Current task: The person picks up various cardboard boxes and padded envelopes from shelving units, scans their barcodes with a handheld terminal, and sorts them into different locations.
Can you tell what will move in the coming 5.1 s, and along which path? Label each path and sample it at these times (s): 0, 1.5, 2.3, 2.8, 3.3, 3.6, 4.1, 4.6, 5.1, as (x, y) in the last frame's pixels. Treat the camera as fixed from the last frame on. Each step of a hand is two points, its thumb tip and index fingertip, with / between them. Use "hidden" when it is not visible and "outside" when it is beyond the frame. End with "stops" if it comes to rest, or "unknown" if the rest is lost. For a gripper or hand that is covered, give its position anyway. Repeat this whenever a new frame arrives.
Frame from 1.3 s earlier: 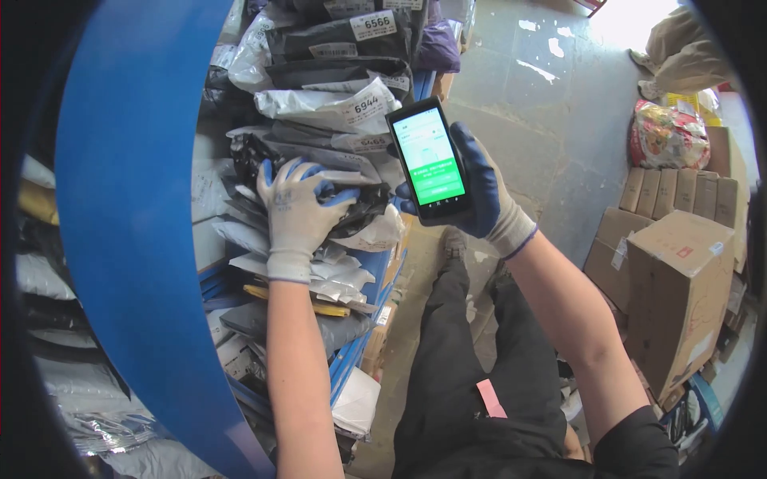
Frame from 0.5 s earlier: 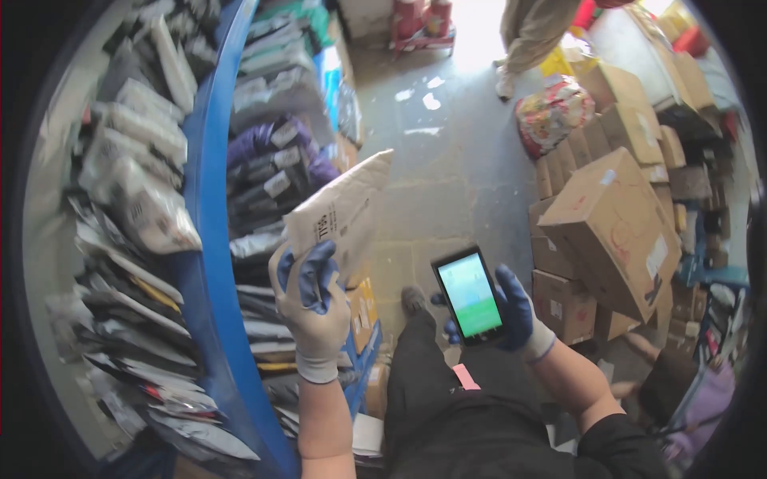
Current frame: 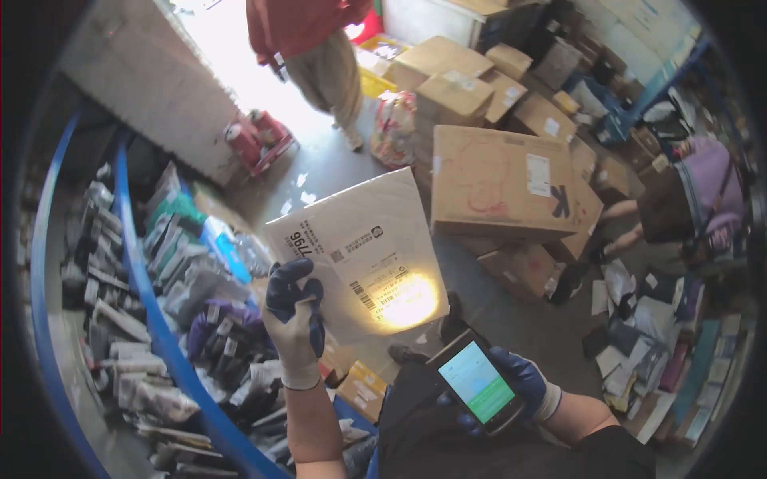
black handheld scanner terminal: (476, 382) (320, 168) (206, 163) (195, 138) (189, 132) (184, 135) (186, 143) (197, 120) (213, 110)
white padded envelope: (362, 257) (517, 192) stops
green plastic mailer: hidden (177, 252) (177, 252) (177, 252) (184, 251) (181, 260) (157, 212) (181, 128) (204, 97)
left hand: (312, 286)/(308, 267) (261, 295)/(258, 294) (196, 262)/(192, 266) (174, 244)/(172, 246) (178, 255)/(177, 255) (175, 267)/(174, 266) (147, 225)/(145, 224) (164, 126)/(166, 126) (187, 89)/(190, 86)
right hand: (494, 345)/(441, 376) (339, 134)/(299, 167) (213, 139)/(196, 168) (198, 122)/(188, 149) (193, 115)/(185, 141) (189, 119)/(180, 145) (190, 127)/(183, 154) (203, 108)/(188, 134) (232, 95)/(204, 116)

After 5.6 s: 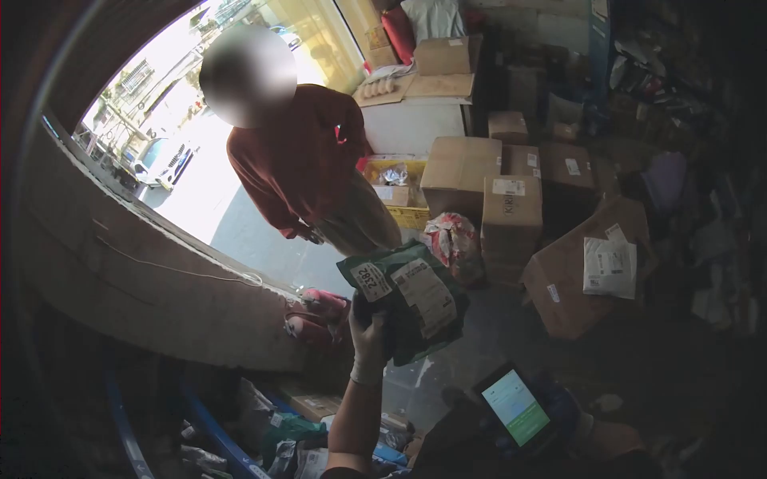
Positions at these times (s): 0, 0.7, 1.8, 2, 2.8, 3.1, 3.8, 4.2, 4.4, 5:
black handheld scanner terminal: (515, 408) (675, 347) (717, 284) (715, 282) (710, 280) (711, 266) stops
green plastic mailer: (407, 299) (581, 265) (612, 256) stops
left hand: (389, 303)/(385, 282) (595, 240)/(592, 229) (646, 265)/(636, 261) (703, 311)/(696, 304) (717, 308)/(707, 294) (718, 293)/(709, 280) stops
right hand: (533, 378)/(495, 399) (685, 334)/(669, 329) (718, 299)/(713, 282) (718, 298)/(712, 283) (716, 277)/(705, 282) (715, 295)/(724, 268) (711, 308)/(717, 278) (711, 309)/(715, 276) (710, 312)/(716, 278) (711, 315)/(716, 286)

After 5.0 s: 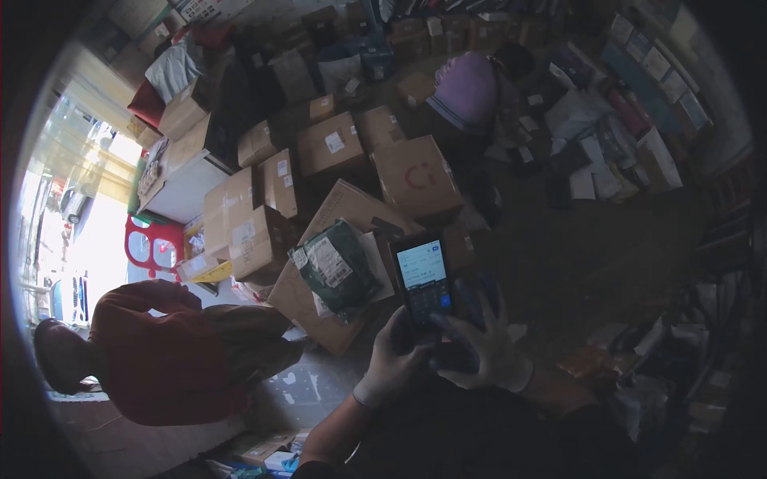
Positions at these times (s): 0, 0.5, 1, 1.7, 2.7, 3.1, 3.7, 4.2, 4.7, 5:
black handheld scanner terminal: (423, 280) (422, 286) (426, 293) (446, 299) (528, 271) (609, 246) (686, 231) (686, 186) (673, 114) (648, 74)
left hand: (437, 333)/(429, 301) (440, 341)/(426, 303) (444, 348)/(431, 309) (456, 357)/(450, 321) (537, 328)/(525, 302) (613, 293)/(596, 278) (570, 237)/(567, 233) (538, 188)/(528, 191) (578, 149)/(571, 150) (563, 141)/(560, 144)
right hand: (435, 364)/(435, 316) (449, 356)/(454, 305) (471, 346)/(472, 298) (416, 316)/(415, 300) (544, 264)/(512, 273) (628, 246)/(596, 229) (695, 245)/(681, 216) (693, 193)/(680, 173) (680, 118)/(667, 107) (655, 75)/(642, 68)

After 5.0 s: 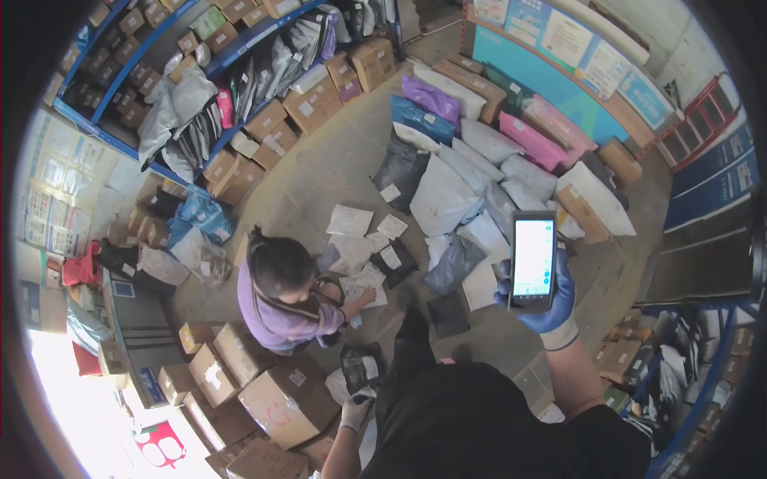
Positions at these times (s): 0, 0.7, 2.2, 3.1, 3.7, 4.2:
black handheld scanner terminal: (532, 260) (305, 83) (213, 27) (219, 22) (223, 20) (225, 20)
left hand: (369, 398)/(370, 396) (254, 188)/(247, 204) (197, 63)/(190, 61) (196, 52)/(189, 49) (199, 43)/(191, 41) (194, 31)/(186, 29)
right hand: (559, 248)/(515, 236) (321, 63)/(290, 84) (221, 19)/(209, 29) (226, 14)/(215, 25) stops

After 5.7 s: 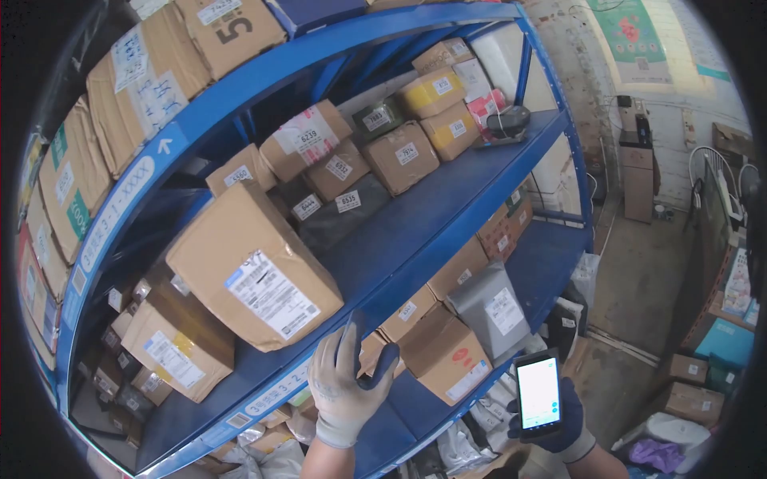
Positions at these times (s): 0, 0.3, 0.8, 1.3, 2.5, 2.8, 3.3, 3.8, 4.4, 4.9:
black handheld scanner terminal: (538, 394) (568, 341) (558, 252) (550, 214) (553, 206) (553, 215) (552, 216) (549, 216) (550, 227) (547, 225)
left hand: (394, 347)/(361, 319) (420, 304)/(392, 282) (385, 231)/(359, 209) (328, 196)/(294, 186) (279, 203)/(269, 227) (220, 235)/(212, 234) (218, 244)/(209, 242) (297, 197)/(283, 198) (278, 222)/(274, 213) (305, 177)/(289, 188)
right hand: (560, 369)/(520, 378) (586, 319)/(550, 321) (579, 238)/(547, 239) (561, 202)/(536, 216) (562, 197)/(540, 209) (563, 204)/(540, 218) (563, 204)/(539, 219) (559, 204)/(536, 219) (558, 214)/(534, 232) (550, 214)/(531, 223)

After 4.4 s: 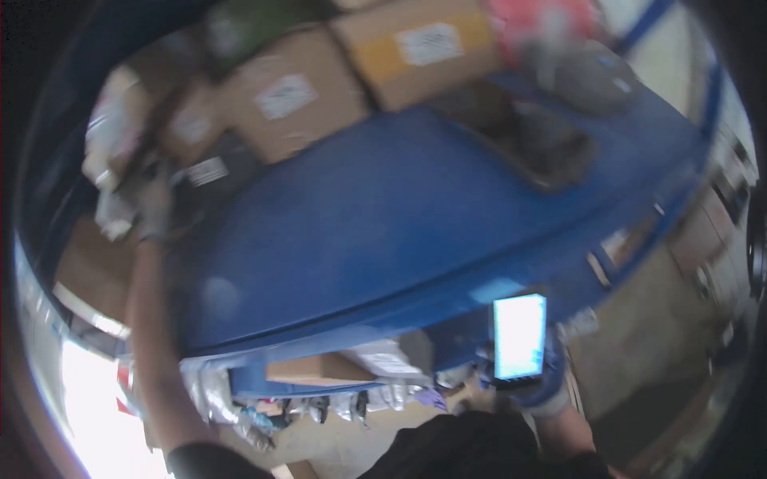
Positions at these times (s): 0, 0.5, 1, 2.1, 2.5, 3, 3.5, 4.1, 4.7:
black handheld scanner terminal: (519, 339) (512, 336) (510, 335) (448, 377) (342, 453) outside outside outside hidden
small flat cardboard box with yellow tape: hidden hidden hidden (129, 309) outside outside outside outside hidden
left hand: (161, 179)/(160, 164) (158, 143)/(158, 147) (133, 163)/(149, 142) (143, 367)/(125, 344) outside outside outside outside unknown
right hand: (549, 330)/(492, 323) (540, 316)/(490, 316) (537, 313)/(487, 320) (472, 342)/(416, 375) (339, 429)/(324, 458) outside outside outside unknown

